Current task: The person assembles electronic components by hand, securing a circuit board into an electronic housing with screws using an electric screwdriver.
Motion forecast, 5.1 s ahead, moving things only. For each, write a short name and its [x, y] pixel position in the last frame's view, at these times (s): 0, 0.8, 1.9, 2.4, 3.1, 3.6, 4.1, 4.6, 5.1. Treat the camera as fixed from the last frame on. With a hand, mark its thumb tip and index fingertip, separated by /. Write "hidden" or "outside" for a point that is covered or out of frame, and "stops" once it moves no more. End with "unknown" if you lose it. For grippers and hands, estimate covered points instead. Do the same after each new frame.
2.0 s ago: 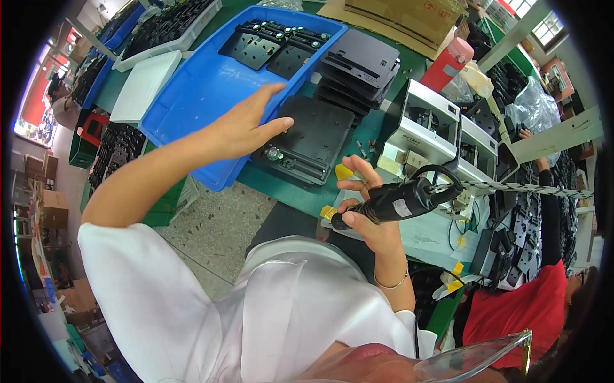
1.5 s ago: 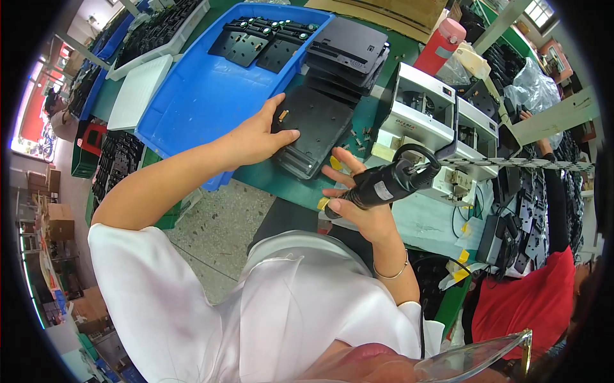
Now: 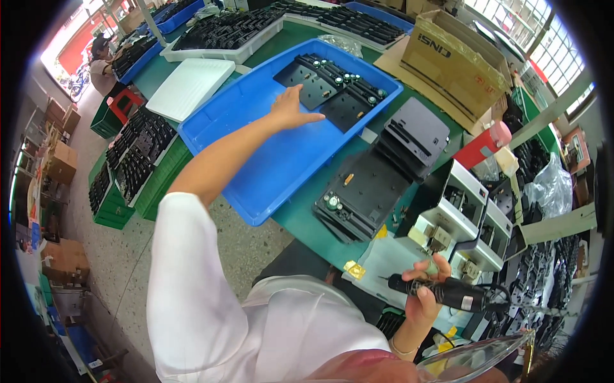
black electric screwdriver: [443, 292] [454, 327] [495, 281] [494, 273] [491, 275] [470, 310] [466, 306] [461, 307] [486, 282]
black housing plate: [307, 79] [317, 83] [393, 286] [391, 274] [413, 280] [390, 272] stops
left hand: [319, 120]/[299, 84] [320, 107]/[296, 75] [355, 305]/[383, 269] [353, 292]/[383, 261] [358, 369]/[348, 365] [386, 306]/[403, 301] [387, 305]/[403, 298] stops
right hand: [420, 292]/[437, 253] [434, 330]/[458, 293] [487, 263]/[507, 250] [478, 251]/[498, 242] [482, 260]/[500, 244] [457, 301]/[478, 283] [449, 294]/[469, 285] [440, 287]/[457, 288] [478, 258]/[504, 252]

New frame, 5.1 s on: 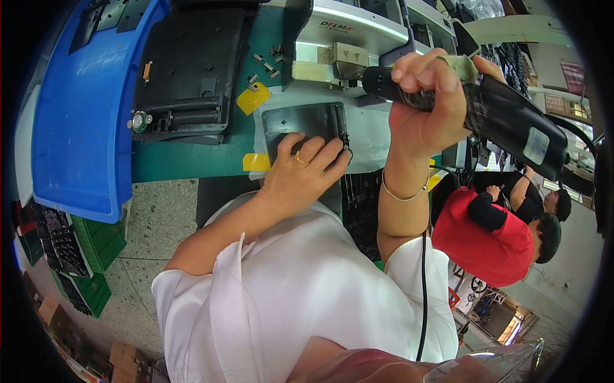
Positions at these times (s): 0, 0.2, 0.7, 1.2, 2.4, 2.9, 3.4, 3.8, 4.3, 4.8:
black electric screwdriver: [472, 107] [467, 99] [509, 160] [500, 150] [502, 149] [503, 138] [478, 171] [433, 170] [419, 169] [438, 178]
left hand: [330, 174]/[343, 159] [330, 173]/[342, 158] [327, 172]/[340, 161] [328, 172]/[341, 159] [325, 172]/[339, 158] [324, 174]/[336, 158] [305, 178]/[311, 163] [304, 178]/[311, 168] [305, 178]/[311, 166] [315, 176]/[319, 160]
right hand: [441, 68]/[481, 52] [419, 63]/[459, 46] [500, 133]/[524, 126] [489, 119]/[507, 116] [478, 116]/[505, 112] [481, 109]/[506, 103] [475, 162]/[496, 133] [376, 162]/[404, 133] [363, 159]/[390, 130] [425, 176]/[445, 134]

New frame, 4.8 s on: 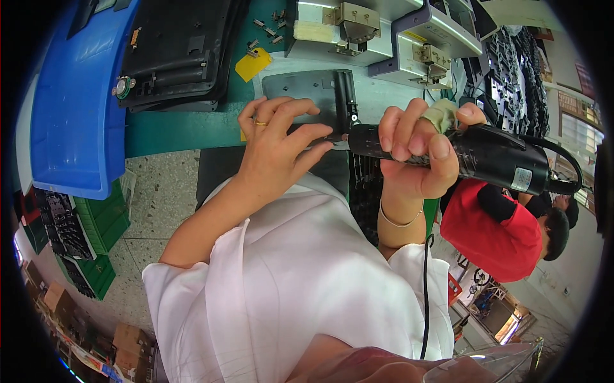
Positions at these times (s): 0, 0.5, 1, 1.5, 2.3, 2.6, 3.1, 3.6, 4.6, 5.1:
black electric screwdriver: [459, 151] [461, 157] [440, 137] [423, 137] [509, 169] [521, 137] [521, 109] [460, 155] [405, 158] [421, 148]
left hand: [320, 148]/[324, 131] [327, 152]/[328, 139] [313, 146]/[315, 135] [313, 144]/[314, 135] [313, 149]/[312, 136] [315, 149]/[312, 133] [313, 149]/[311, 132] [314, 149]/[313, 131] [315, 147]/[314, 122] [312, 148]/[315, 124]
right hand: [444, 146]/[466, 104] [436, 151]/[463, 104] [377, 119]/[409, 93] [346, 124]/[371, 97] [504, 140]/[530, 133] [512, 100]/[536, 105] [503, 73]/[528, 72] [421, 133]/[464, 104] [343, 133]/[394, 116] [363, 123]/[408, 104]

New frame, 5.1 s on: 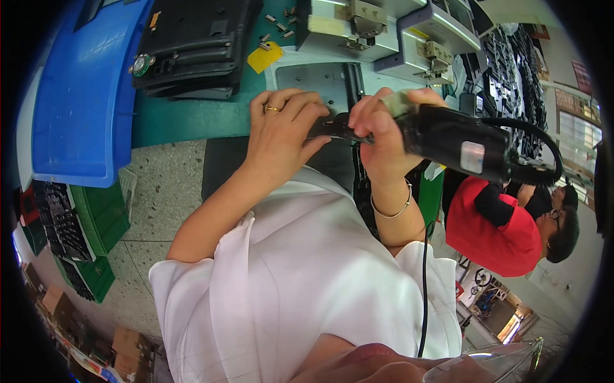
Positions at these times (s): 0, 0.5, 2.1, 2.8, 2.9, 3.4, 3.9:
black electric screwdriver: [430, 134] [450, 136] [473, 138] [490, 68] [490, 68] [489, 68] [488, 63]
right hand: [375, 111]/[417, 93] [396, 112]/[436, 95] [448, 107]/[478, 92] [448, 20]/[483, 21] [447, 21]/[485, 23] [447, 22]/[482, 19] [446, 16]/[479, 14]

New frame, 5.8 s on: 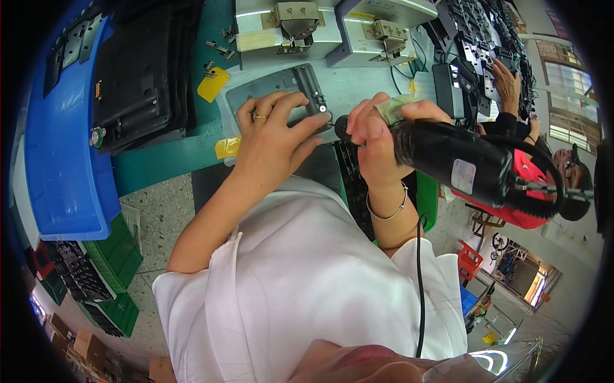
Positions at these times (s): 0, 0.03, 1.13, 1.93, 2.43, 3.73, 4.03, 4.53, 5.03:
black electric screwdriver: [430, 150] [432, 148] [425, 103] [437, 111] [426, 104] [435, 107] [430, 119] [420, 107] [406, 99]
black housing plate: [278, 105] [278, 105] [277, 108] [289, 134] hidden [129, 75] stops
black housing plate: hidden hidden hidden hidden hidden [53, 71] [71, 50] [61, 55] [51, 67]
left hand: [313, 141]/[323, 119] [313, 142]/[324, 120] [312, 142]/[323, 126] [296, 172]/[280, 115] unknown
right hand: [368, 114]/[410, 99] [371, 114]/[413, 97] [351, 87]/[384, 63] [416, 92]/[434, 76] [401, 88]/[420, 71] [415, 92]/[428, 75] [398, 99]/[419, 87] [373, 88]/[401, 73] [362, 90]/[390, 70]

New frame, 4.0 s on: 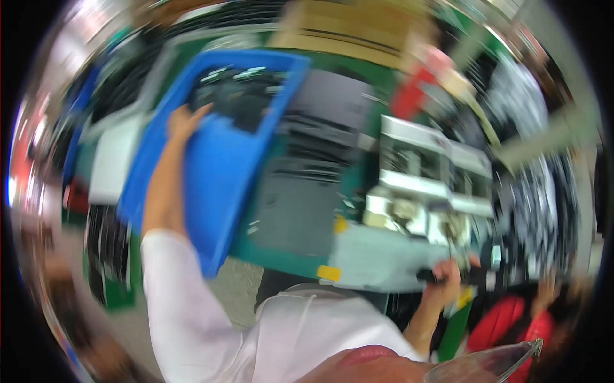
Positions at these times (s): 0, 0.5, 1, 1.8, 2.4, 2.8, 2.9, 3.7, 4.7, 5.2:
black electric screwdriver: [465, 277] [459, 270] [452, 264] [503, 256] [480, 233] [474, 229] [472, 224] [469, 264] [461, 270] [480, 237]
black housing plate: [205, 94] [192, 86] [185, 94] [317, 295] [372, 262] [369, 259] [368, 258] [369, 254] stops
left hand: [206, 109]/[186, 116] [195, 103]/[175, 109] [206, 106]/[198, 100] [315, 354]/[296, 302] [353, 290]/[361, 255] [350, 286]/[360, 251] [349, 286]/[359, 250] [380, 286]/[395, 277] stops
right hand: [448, 261]/[465, 253] [432, 257]/[453, 247] [426, 258]/[447, 245] [496, 244]/[516, 222] [444, 213]/[473, 191] [431, 208]/[461, 190] [429, 206]/[457, 186] [443, 256]/[462, 235] [436, 259]/[460, 245] [456, 215]/[484, 195]

